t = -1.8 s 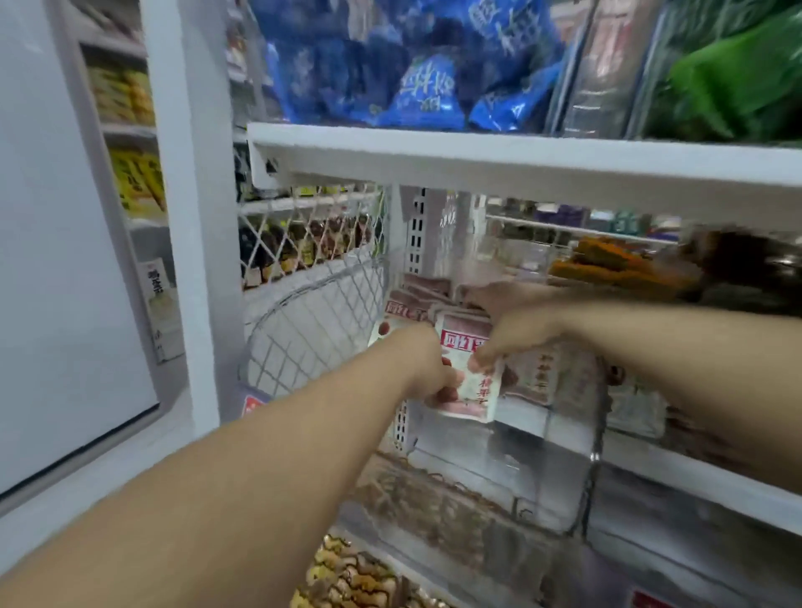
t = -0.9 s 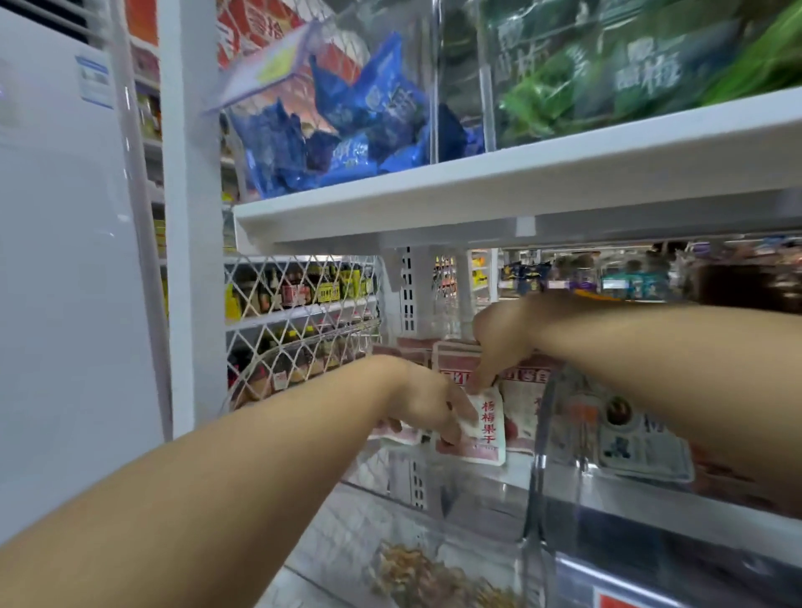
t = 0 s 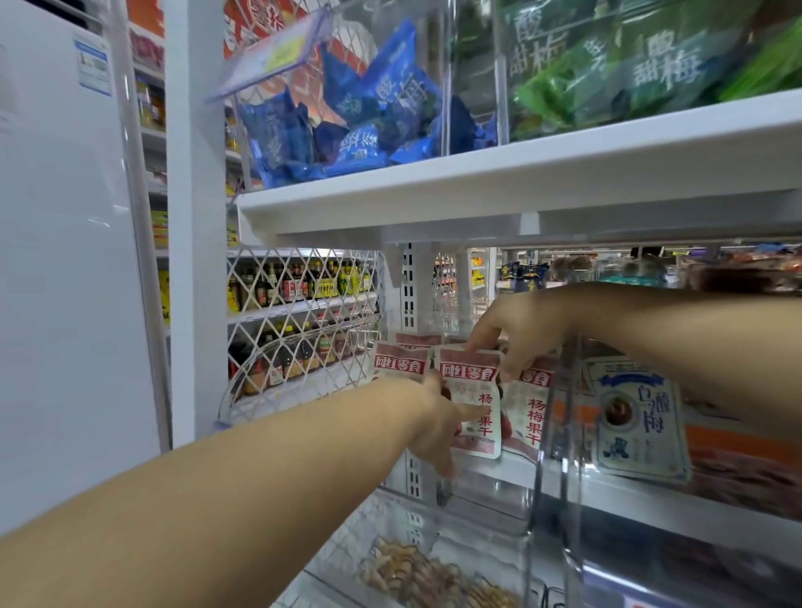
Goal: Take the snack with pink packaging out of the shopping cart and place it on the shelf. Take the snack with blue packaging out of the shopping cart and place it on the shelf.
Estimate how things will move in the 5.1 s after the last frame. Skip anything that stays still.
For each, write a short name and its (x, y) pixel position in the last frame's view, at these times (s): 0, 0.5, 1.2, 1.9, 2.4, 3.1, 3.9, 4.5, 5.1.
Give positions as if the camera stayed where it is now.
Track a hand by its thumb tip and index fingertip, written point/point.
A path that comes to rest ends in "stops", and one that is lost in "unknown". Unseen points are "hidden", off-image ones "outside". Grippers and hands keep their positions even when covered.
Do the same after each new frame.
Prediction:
pink dried bayberry pouch: (469, 401) (459, 399) (456, 396) stops
left hand: (453, 476)/(482, 406) (444, 467)/(473, 394) outside/(245, 572) unknown
right hand: (502, 375)/(462, 352) (490, 370)/(460, 353) outside/(256, 541) unknown

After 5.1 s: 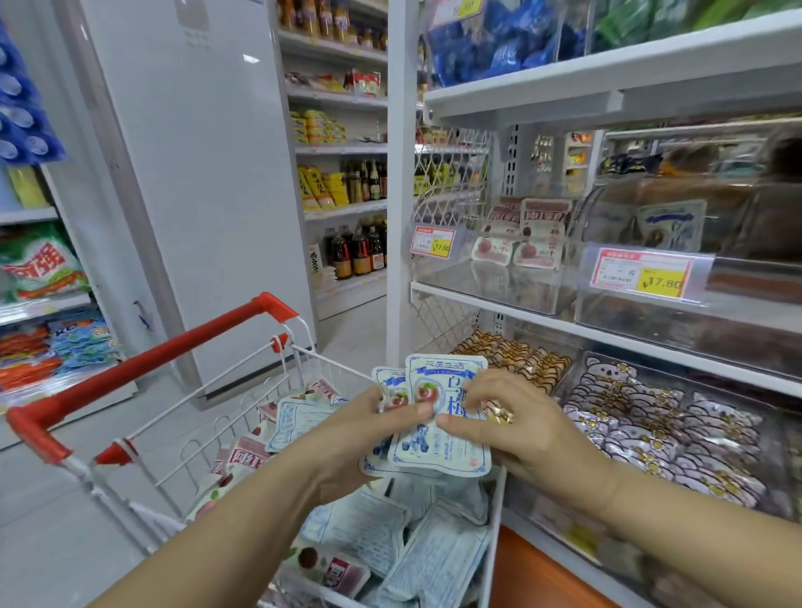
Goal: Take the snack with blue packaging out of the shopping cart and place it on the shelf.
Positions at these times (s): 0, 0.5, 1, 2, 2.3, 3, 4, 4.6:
blue and white plum pouch: (390, 404) (415, 360) (405, 341) (702, 153) hidden hidden hidden hidden
blue and white plum pouch: (442, 414) (440, 363) (421, 321) (733, 178) (744, 180) (735, 239) (736, 237) hidden
left hand: (441, 410)/(431, 395) (453, 384)/(454, 375) (427, 367)/(443, 330) (714, 164)/(695, 174) (655, 211)/(657, 192) (653, 203)/(660, 189) (651, 204)/(661, 188) (571, 231)/(585, 219)
right hand: (471, 415)/(438, 406) (477, 396)/(450, 385) (436, 376)/(439, 324) (703, 195)/(705, 182) (720, 192)/(759, 189) (733, 257)/(758, 209) (735, 259)/(765, 187) (616, 223)/(608, 186)

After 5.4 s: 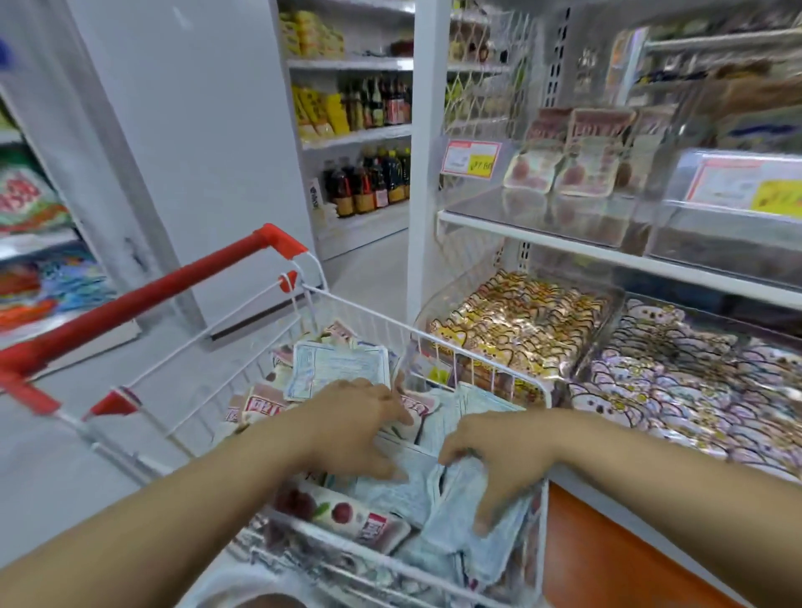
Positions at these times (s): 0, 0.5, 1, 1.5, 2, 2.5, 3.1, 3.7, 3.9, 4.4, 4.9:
blue and white plum pouch: (401, 483) (401, 473) (416, 449) (432, 457) (457, 477) (445, 453) (498, 336) (581, 314) (615, 298) (694, 302) (688, 323)
blue and white plum pouch: (479, 516) (480, 496) (506, 370) (492, 431) (478, 422) (376, 394) (399, 363) (580, 385) (611, 370) (580, 340) (575, 313)
left hand: (405, 482)/(412, 424) (388, 499)/(420, 416) (407, 426)/(406, 428) (401, 446)/(413, 449) (465, 440)/(489, 366) (372, 416)/(366, 387) (389, 372)/(388, 346) (600, 367)/(562, 314) (619, 347)/(583, 293) (639, 315)/(651, 305) (679, 340)/(643, 306)
right hand: (475, 538)/(439, 463) (485, 512)/(443, 438) (507, 384)/(516, 364) (542, 453)/(532, 449) (502, 399)/(517, 412) (437, 456)/(451, 387) (482, 345)/(487, 330) (571, 319)/(573, 310) (619, 286)/(595, 295) (671, 313)/(669, 283) (711, 329)/(694, 310)

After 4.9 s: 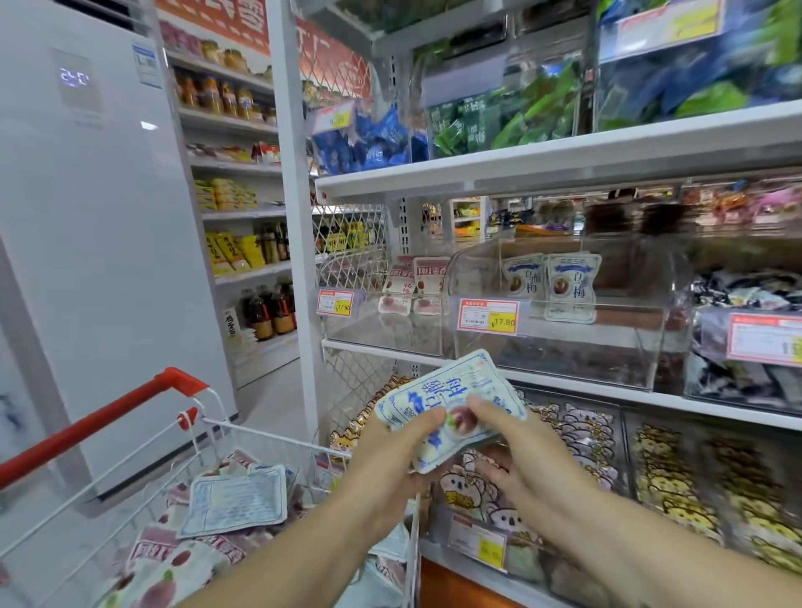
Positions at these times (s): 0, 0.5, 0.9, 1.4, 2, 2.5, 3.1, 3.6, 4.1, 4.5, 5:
blue and white plum pouch: (571, 286) (571, 286) (571, 286) (571, 286) (571, 286) (571, 286) (571, 286) (573, 282) (574, 278) (576, 275) (556, 257)
blue and white plum pouch: (454, 407) (467, 467) (477, 399) (562, 271) (591, 270) (615, 301) (615, 299) (617, 301) (614, 296) stops
blue and white plum pouch: (391, 411) (411, 429) (490, 339) (598, 311) hidden hidden hidden hidden hidden hidden hidden
left hand: (450, 419)/(438, 399) (450, 449)/(437, 388) (482, 405)/(459, 344) (542, 265)/(540, 262) (591, 270)/(564, 257) (600, 300)/(606, 261) (611, 296)/(618, 257) (603, 312)/(612, 251) (596, 315)/(611, 249) (560, 291)/(553, 268) (494, 263)/(503, 256)
right hand: (461, 409)/(462, 397) (459, 510)/(442, 400) (463, 428)/(473, 341) (557, 264)/(546, 262) (684, 259)/(638, 266) (684, 255)/(637, 265) (675, 265)/(635, 273) (673, 268)/(635, 270) (675, 269)/(633, 271) (660, 237)/(620, 243) (552, 303)/(550, 305)

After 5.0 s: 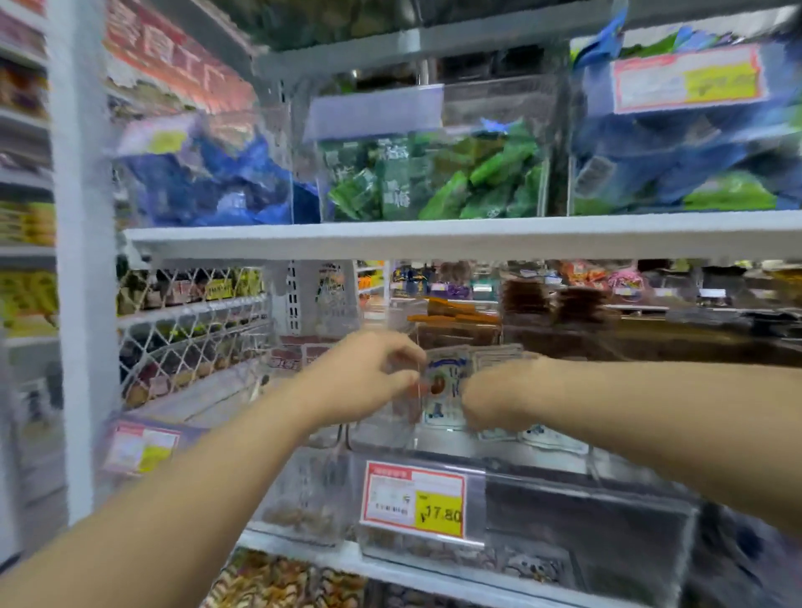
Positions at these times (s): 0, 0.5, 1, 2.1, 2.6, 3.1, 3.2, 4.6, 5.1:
blue and white plum pouch: (494, 361) (491, 373) (496, 370) hidden hidden hidden hidden (493, 402) (493, 402)
blue and white plum pouch: hidden hidden hidden outside outside outside outside outside (395, 560)
left hand: (417, 374)/(427, 362) (423, 377)/(436, 363) (417, 374)/(429, 362) outside outside outside outside outside outside/(374, 498)
right hand: (488, 419)/(483, 417) (523, 422)/(476, 402) (506, 421)/(460, 422) outside outside outside outside outside outside/(394, 536)

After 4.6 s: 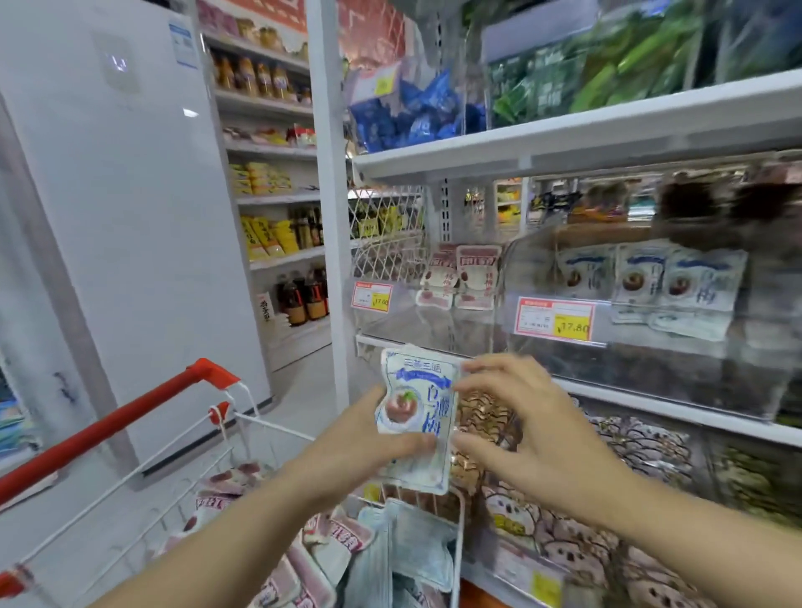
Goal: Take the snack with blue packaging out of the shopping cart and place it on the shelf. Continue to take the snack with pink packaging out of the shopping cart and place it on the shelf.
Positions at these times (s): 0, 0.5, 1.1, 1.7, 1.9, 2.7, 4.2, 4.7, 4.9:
blue and white plum pouch: (416, 416) (547, 303) (587, 266) (578, 285) (578, 286) (575, 287) (579, 285) hidden hidden
left hand: (437, 448)/(429, 405) (534, 359)/(530, 295) (525, 258)/(533, 240) (526, 258)/(541, 240) (524, 259)/(541, 242) (526, 259)/(541, 241) (335, 506)/(346, 490) (287, 569)/(305, 528) (275, 557)/(296, 505)
right hand: (448, 440)/(446, 386) (528, 334)/(545, 298) (580, 272)/(594, 244) (573, 294)/(581, 246) (571, 287)/(582, 232) (584, 305)/(564, 252) (400, 544)/(389, 518) (336, 564)/(343, 516) (330, 560)/(342, 491)

